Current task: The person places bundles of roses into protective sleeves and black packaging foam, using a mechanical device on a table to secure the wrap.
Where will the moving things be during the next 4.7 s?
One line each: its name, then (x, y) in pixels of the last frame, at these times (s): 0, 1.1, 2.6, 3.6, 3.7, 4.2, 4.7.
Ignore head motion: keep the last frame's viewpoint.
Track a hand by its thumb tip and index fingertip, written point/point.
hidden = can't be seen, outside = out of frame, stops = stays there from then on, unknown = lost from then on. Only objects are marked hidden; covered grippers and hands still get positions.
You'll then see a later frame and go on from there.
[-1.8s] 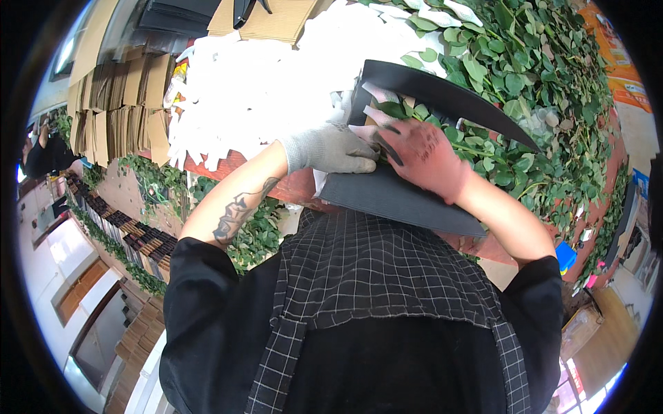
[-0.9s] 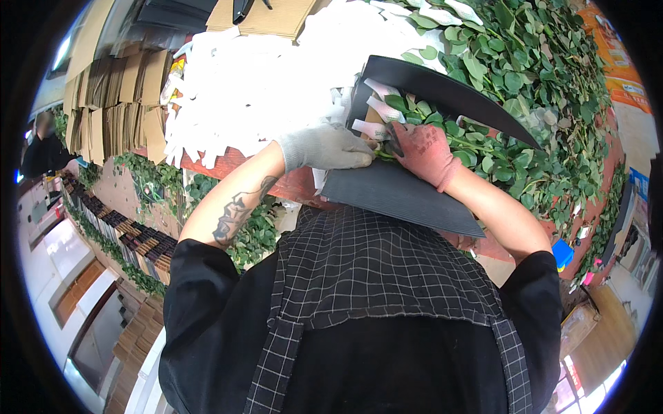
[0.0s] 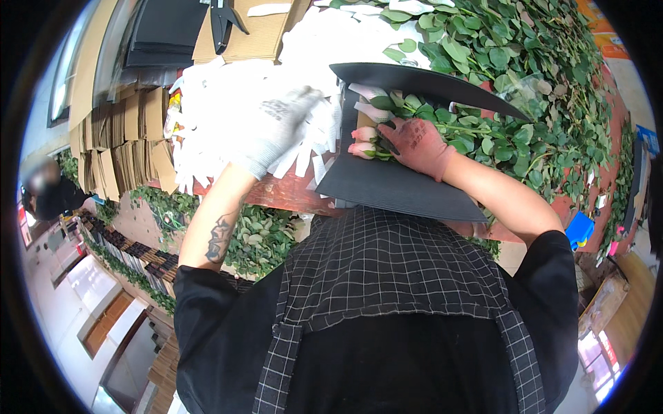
pink rose with leafy stem: hidden hidden hidden hidden hidden (464, 4) (468, 18)
white mesh bud sleeve: (366, 92) (366, 92) (366, 92) (342, 94) (332, 91) hidden hidden
left hand: (306, 115)/(320, 101) (356, 128)/(366, 115) (362, 144)/(369, 126) (343, 99)/(346, 94) (327, 95)/(331, 90) (371, 123)/(379, 105) (368, 144)/(373, 112)
right hand: (392, 145)/(383, 125) (398, 126)/(388, 111) (398, 112)/(390, 93) (404, 112)/(394, 94) (403, 111)/(393, 94) (400, 116)/(392, 107) (460, 19)/(459, 14)

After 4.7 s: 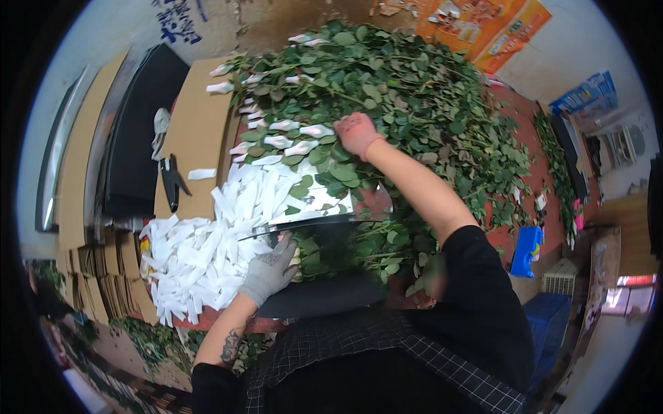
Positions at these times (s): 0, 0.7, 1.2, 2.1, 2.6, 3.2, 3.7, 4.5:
pink rose with leafy stem: (347, 132) hidden (332, 248) (319, 223) (310, 228) (304, 227) (309, 223) (300, 234)
white mesh bud sleeve: (316, 130) hidden (286, 255) (284, 231) (279, 228) (261, 247) hidden hidden
left hand: (295, 270)/(292, 244) (296, 265)/(291, 238) (304, 269)/(297, 245) (278, 242)/(281, 229) (266, 235)/(268, 228) (247, 252)/(248, 236) (299, 265)/(293, 246) (236, 289)/(240, 278)

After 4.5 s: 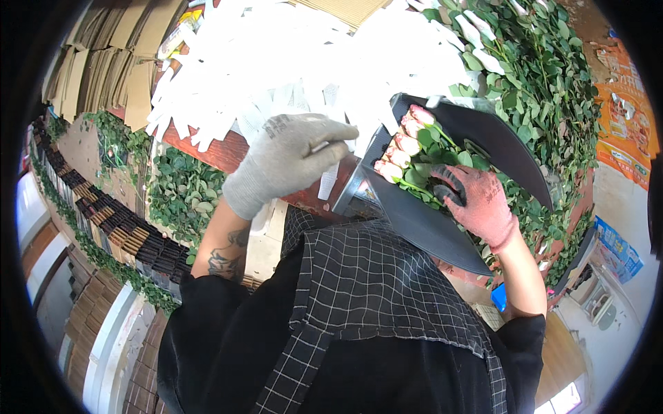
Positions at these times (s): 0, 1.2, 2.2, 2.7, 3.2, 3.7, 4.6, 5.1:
black corrugated wrapping sheet: outside outside outside hidden hidden hidden hidden (472, 140)
left hand: (342, 143)/(351, 131) outside outside unknown
right hand: (450, 201)/(447, 171) (518, 291)/(529, 280) (536, 267)/(538, 246) (527, 291)/(530, 264) (527, 291)/(529, 260) (523, 283)/(527, 257) unknown

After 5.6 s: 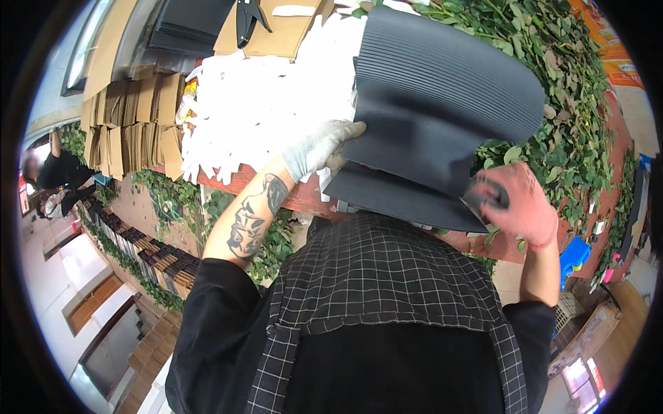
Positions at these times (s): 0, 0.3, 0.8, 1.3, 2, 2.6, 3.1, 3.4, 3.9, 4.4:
black corrugated wrapping sheet: (430, 114) (439, 111) (457, 104) (453, 109) (463, 81) (447, 56) (439, 48) (441, 50) (466, 69) (460, 106)
left hand: (364, 127)/(362, 150) (364, 152)/(347, 161) (339, 99)/(342, 90) (325, 94)/(330, 91) (237, 146)/(237, 136) (274, 176)/(276, 162) (371, 145)/(380, 140) (390, 147)/(396, 141) (382, 156)/(391, 149) (256, 47)/(268, 27)
right hand: (479, 207)/(473, 182) (403, 171)/(386, 151) (409, 170)/(395, 144) (404, 171)/(389, 145) (410, 149)/(393, 135) (404, 120)/(390, 105) (400, 116)/(388, 103) (407, 111)/(398, 100) (415, 133)/(402, 112) (407, 168)/(397, 143)

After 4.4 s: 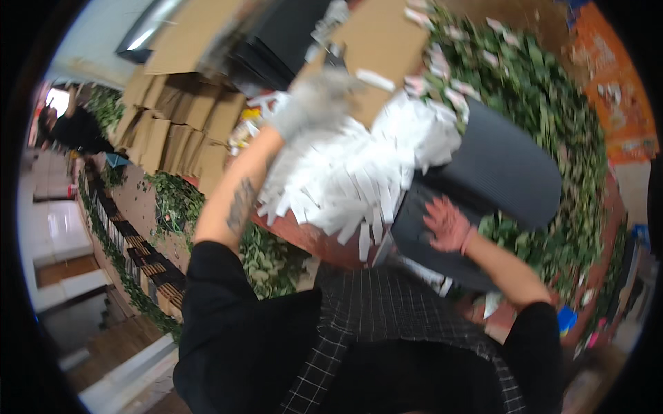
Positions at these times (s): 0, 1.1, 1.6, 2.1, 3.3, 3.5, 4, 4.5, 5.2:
small brown cardboard piece: hidden (216, 166) (212, 158) (373, 188) (461, 224) (467, 229) (433, 209) stops
left hand: (337, 104)/(350, 89) (205, 122)/(198, 119) (231, 169)/(207, 168) (380, 208)/(376, 177) (402, 222)/(388, 221) (401, 221)/(388, 222) (400, 220)/(386, 220) (415, 224)/(420, 203) (402, 166)/(411, 157)
right hand: (429, 239)/(424, 216) (442, 248)/(437, 222) (442, 243)/(434, 216) (427, 245)/(425, 207) (473, 236)/(475, 212) (476, 234)/(470, 223) (441, 215)/(447, 224) (441, 212)/(447, 219) (447, 218)/(455, 213)

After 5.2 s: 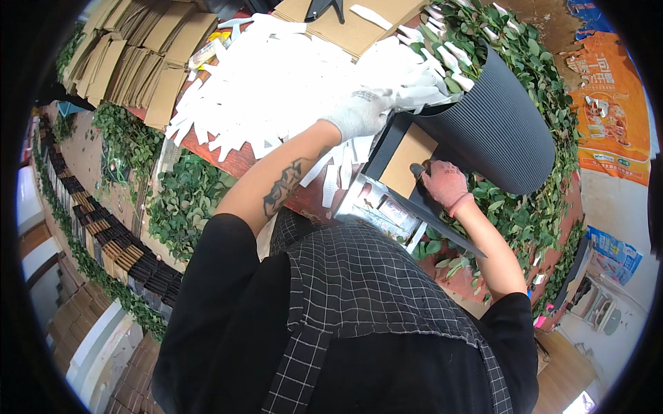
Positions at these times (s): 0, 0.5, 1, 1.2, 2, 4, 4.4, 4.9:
pink rose with leafy stem: hidden hidden hidden hidden hidden (643, 183) (498, 92) (488, 84)
left hand: (385, 109)/(395, 102) (387, 165)/(396, 152) (376, 175)/(392, 154) (378, 178)/(392, 154) (386, 173)/(405, 157) (463, 104)/(447, 91) (471, 87)/(457, 83) (452, 3)/outside
right hand: (421, 173)/(428, 170) (413, 171)/(422, 175) (413, 171)/(421, 181) (419, 166)/(421, 176) (452, 126)/(445, 97) unknown

